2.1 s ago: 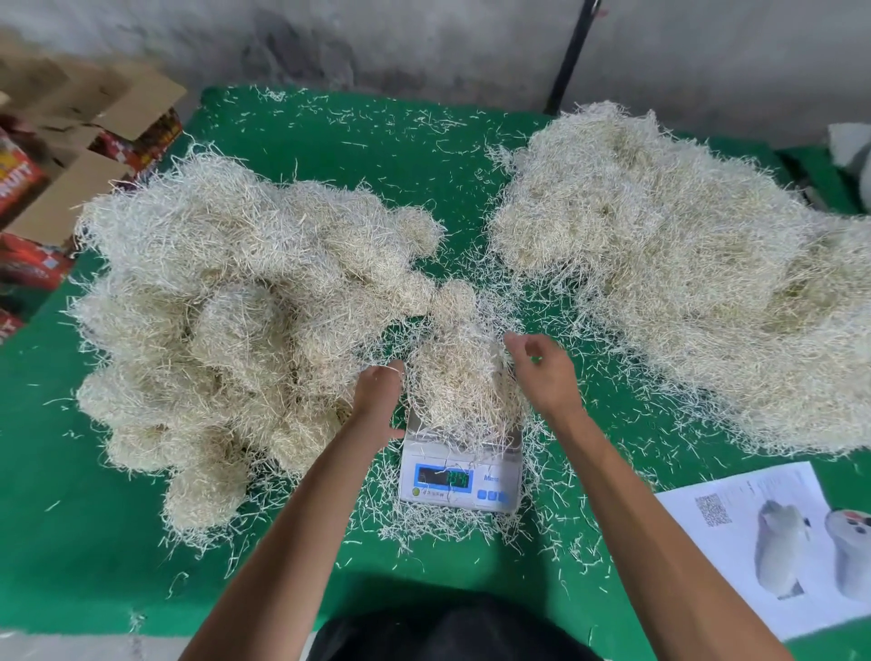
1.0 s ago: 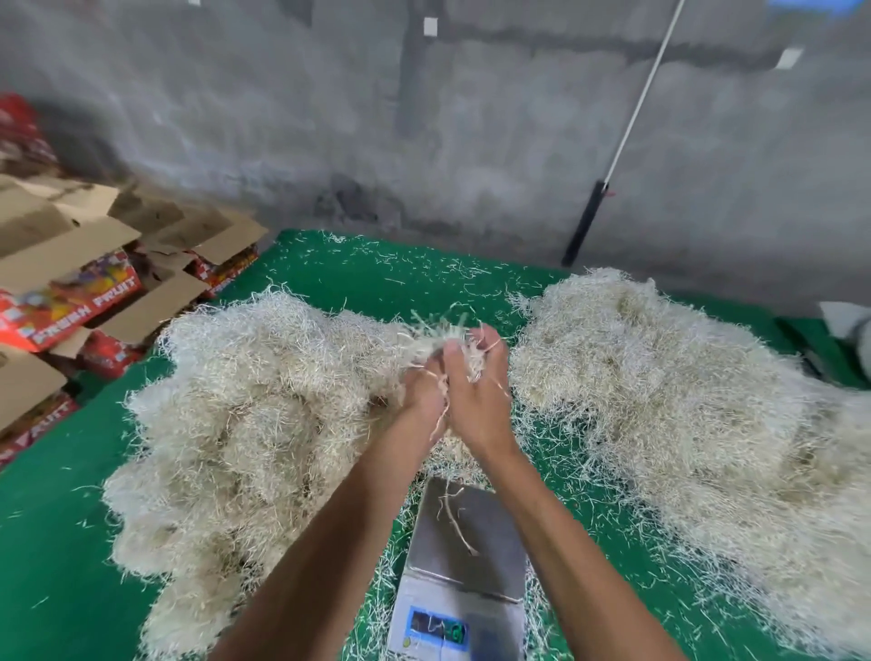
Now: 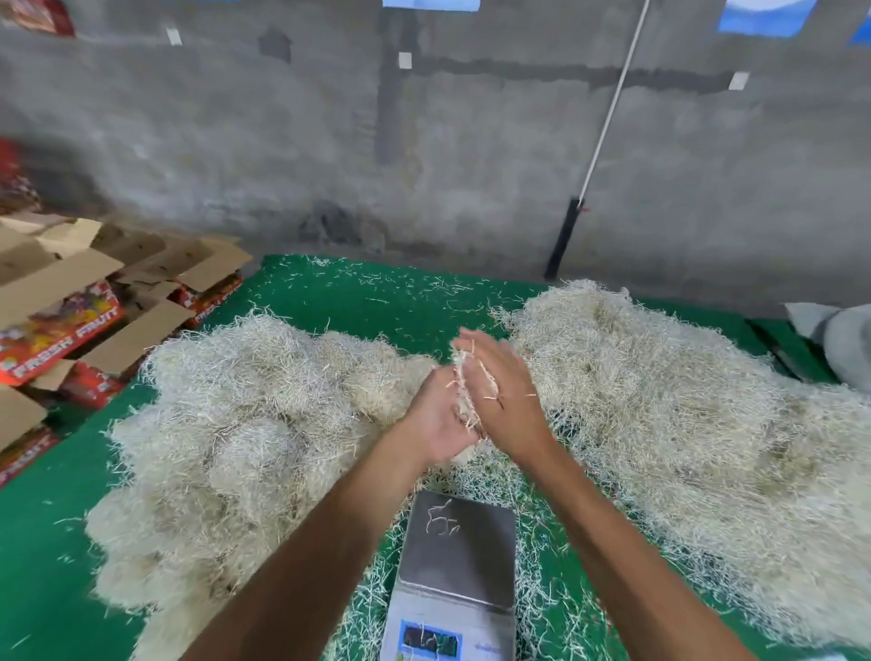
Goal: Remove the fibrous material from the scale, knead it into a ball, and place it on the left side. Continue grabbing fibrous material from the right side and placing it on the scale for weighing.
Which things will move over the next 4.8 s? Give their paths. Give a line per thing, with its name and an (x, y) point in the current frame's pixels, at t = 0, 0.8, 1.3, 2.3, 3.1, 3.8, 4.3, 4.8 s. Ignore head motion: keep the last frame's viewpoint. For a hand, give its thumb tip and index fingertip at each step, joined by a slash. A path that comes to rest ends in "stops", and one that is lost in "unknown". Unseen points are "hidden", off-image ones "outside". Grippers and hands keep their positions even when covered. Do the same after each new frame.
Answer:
ball of pale shredded fibers: (467, 390) (340, 366) (398, 489) stops
ball of pale shredded fibers: hidden hidden hidden (533, 385) (511, 402) (512, 333) (518, 334) (534, 275)
left hand: (473, 372)/(491, 376) (356, 342)/(345, 354) (421, 457)/(430, 445) (525, 396)/(516, 408) (502, 379)/(505, 371) (537, 293)/(479, 311) (521, 271)/(457, 291) (543, 228)/(520, 254)
right hand: (470, 359)/(460, 337) (442, 437)/(430, 441) (500, 470)/(486, 472) (534, 424)/(536, 418) (527, 398)/(529, 399) (610, 345)/(622, 331) (608, 340)/(604, 338) (546, 361)/(569, 343)

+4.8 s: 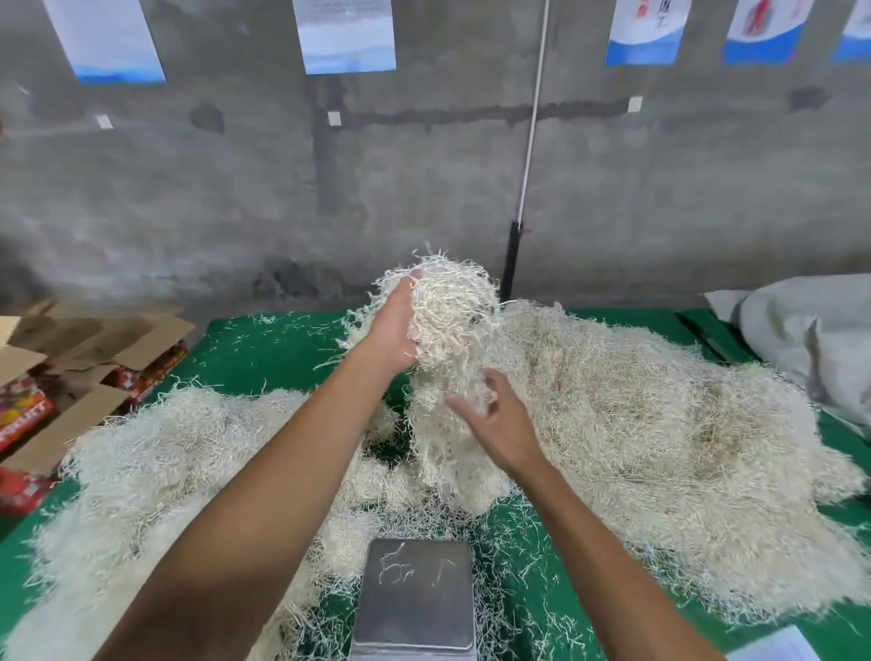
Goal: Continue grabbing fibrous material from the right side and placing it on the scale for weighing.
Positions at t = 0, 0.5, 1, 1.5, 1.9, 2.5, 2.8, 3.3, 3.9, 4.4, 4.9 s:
ball of pale shredded fibers: (435, 311) (423, 319) (458, 331) (460, 306) (462, 302) (455, 314) (444, 311) (458, 335) (455, 382) (413, 451) (404, 565)
left hand: (428, 269)/(422, 293) (427, 280)/(402, 295) (468, 290)/(456, 301) (480, 267)/(455, 277) (482, 264)/(453, 276) (474, 285)/(422, 277) (461, 271)/(404, 264) (482, 309)/(431, 292) (442, 377)/(431, 390) (373, 525)/(397, 552) (376, 545)/(362, 554)
right hand: (451, 391)/(481, 369) (552, 397)/(561, 397) (481, 393)/(513, 359) (521, 435)/(531, 449) (477, 408)/(491, 388) (498, 437)/(504, 426) (547, 491)/(553, 496) (513, 377)/(503, 360) (470, 361)/(489, 375) (417, 404)/(461, 398) (433, 513)/(438, 527)

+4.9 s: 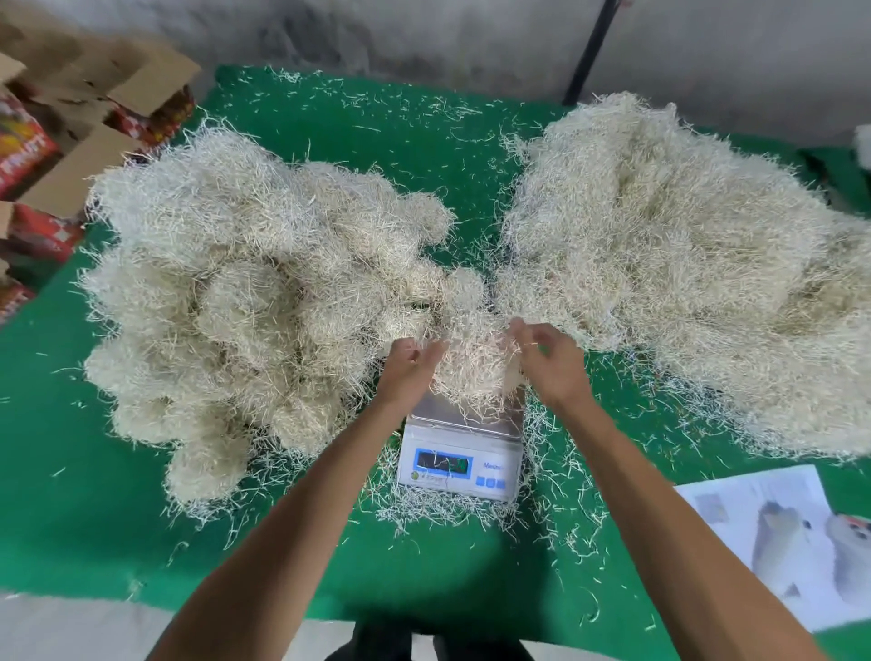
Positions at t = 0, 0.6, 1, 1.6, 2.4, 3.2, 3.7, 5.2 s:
ball of pale shredded fibers: (475, 363) (471, 376) (471, 376) (477, 372) (467, 105) (535, 189) (467, 373) (463, 368)
left hand: (444, 340)/(423, 347) (432, 369)/(416, 353) (421, 377)/(424, 373) (465, 330)/(449, 345) (508, 75)/(472, 73) (568, 147)/(552, 174) (415, 372)/(414, 382) (423, 362)/(429, 373)
right hand: (516, 320)/(512, 334) (543, 353)/(534, 351) (532, 360)/(535, 356) (494, 355)/(492, 374) (595, 208)/(591, 213) (558, 177)/(567, 167) (464, 376)/(496, 327) (475, 327)/(504, 330)

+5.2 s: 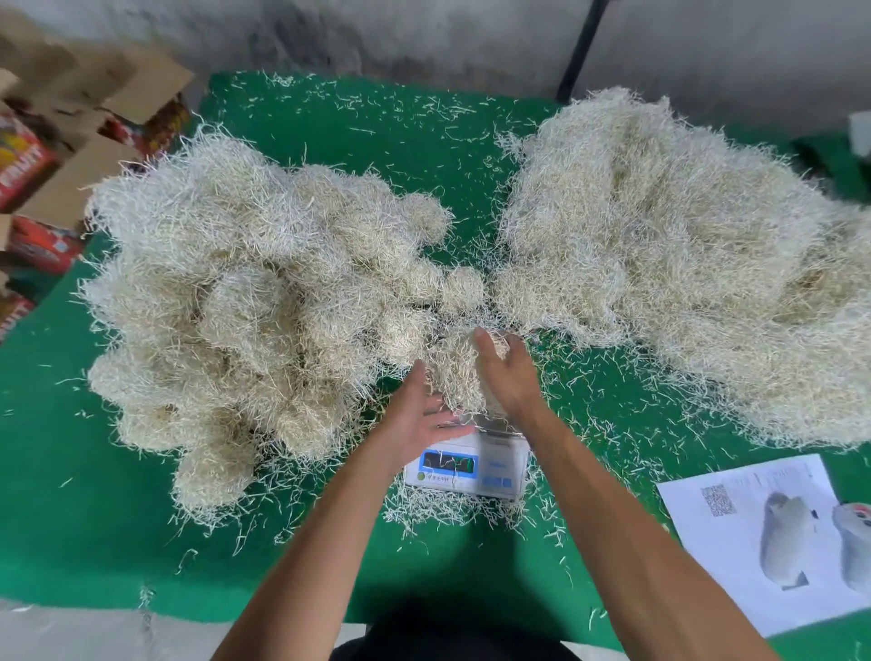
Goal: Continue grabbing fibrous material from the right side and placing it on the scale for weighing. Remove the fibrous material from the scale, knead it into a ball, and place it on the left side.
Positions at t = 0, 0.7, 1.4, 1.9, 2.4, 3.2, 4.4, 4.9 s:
ball of pale shredded fibers: (465, 368) (446, 303) (421, 331) (410, 345) (397, 270) (396, 291) stops
loose clump of pale shredded fibers: hidden hidden hidden hidden hidden (559, 269) (549, 164) (488, 305)
left hand: (426, 363)/(432, 373) (453, 321)/(484, 320) (414, 319)/(455, 330) (347, 285)/(403, 317) (361, 327)/(377, 333) (546, 280)/(532, 256) (503, 209)/(482, 191) (477, 298)/(471, 297)
right hand: (477, 326)/(505, 329) (424, 287)/(447, 276) (409, 308)/(397, 279) (399, 372)/(393, 321) (386, 301)/(416, 216) (561, 277)/(593, 233) (598, 152)/(598, 177) (523, 307)/(522, 259)

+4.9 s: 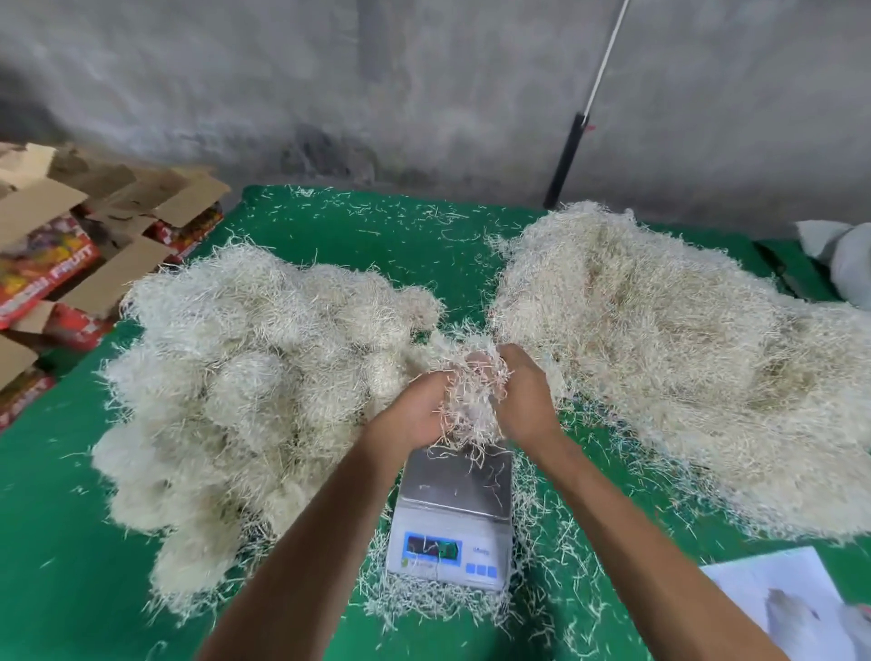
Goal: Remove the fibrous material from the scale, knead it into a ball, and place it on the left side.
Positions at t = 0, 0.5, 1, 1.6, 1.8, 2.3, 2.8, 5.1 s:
loose clump of pale shredded fibers: (467, 388) (447, 424) (458, 444) (459, 448) (459, 448) (459, 448) (446, 402) hidden
left hand: (456, 382)/(452, 381) (442, 418)/(433, 415) (416, 444)/(411, 440) (405, 459)/(408, 454) (403, 464)/(404, 456) (401, 446)/(400, 451) (455, 375)/(411, 393) unknown
right hand: (500, 391)/(498, 348) (454, 446)/(469, 405) (459, 455)/(496, 442) (507, 450)/(529, 437) (519, 443)/(540, 432) (501, 429)/(521, 417) (462, 393)/(454, 405) (572, 354)/(590, 354)

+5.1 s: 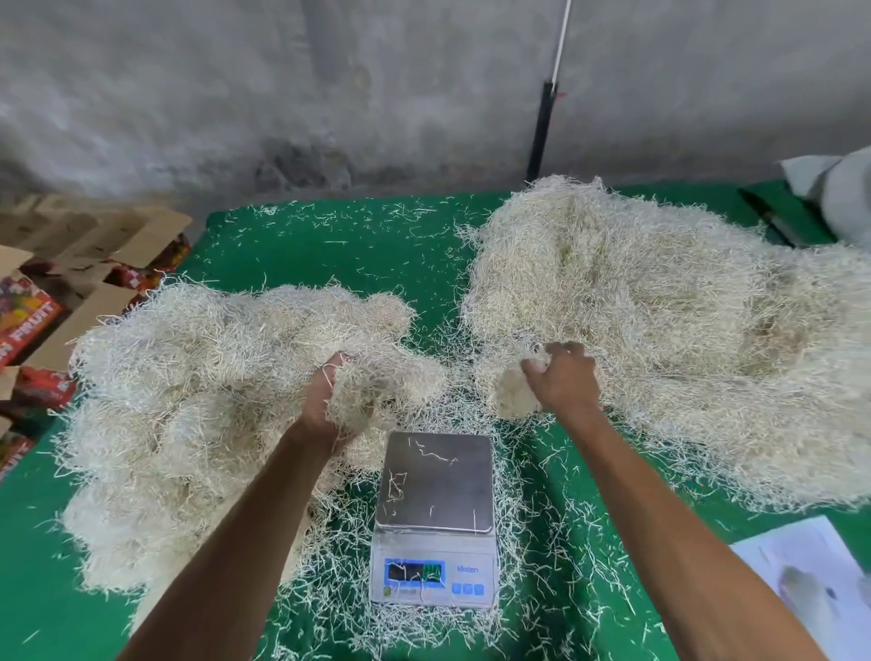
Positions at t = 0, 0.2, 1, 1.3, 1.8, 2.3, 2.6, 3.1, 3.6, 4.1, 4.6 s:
loose clump of pale shredded fibers: hidden (402, 374) (403, 386) (413, 417) (414, 472) (412, 473) (412, 473) (412, 473) (378, 445) (369, 418) (401, 404)
right hand: (535, 348)/(558, 344) (450, 375)/(454, 334) (446, 344)/(436, 360) (407, 381)/(437, 386) (429, 461)/(452, 478) (473, 450)/(488, 449) (471, 459)/(486, 457) (466, 439)/(493, 429) (420, 429)/(402, 433) (499, 315)/(489, 334) (498, 307)/(490, 344)

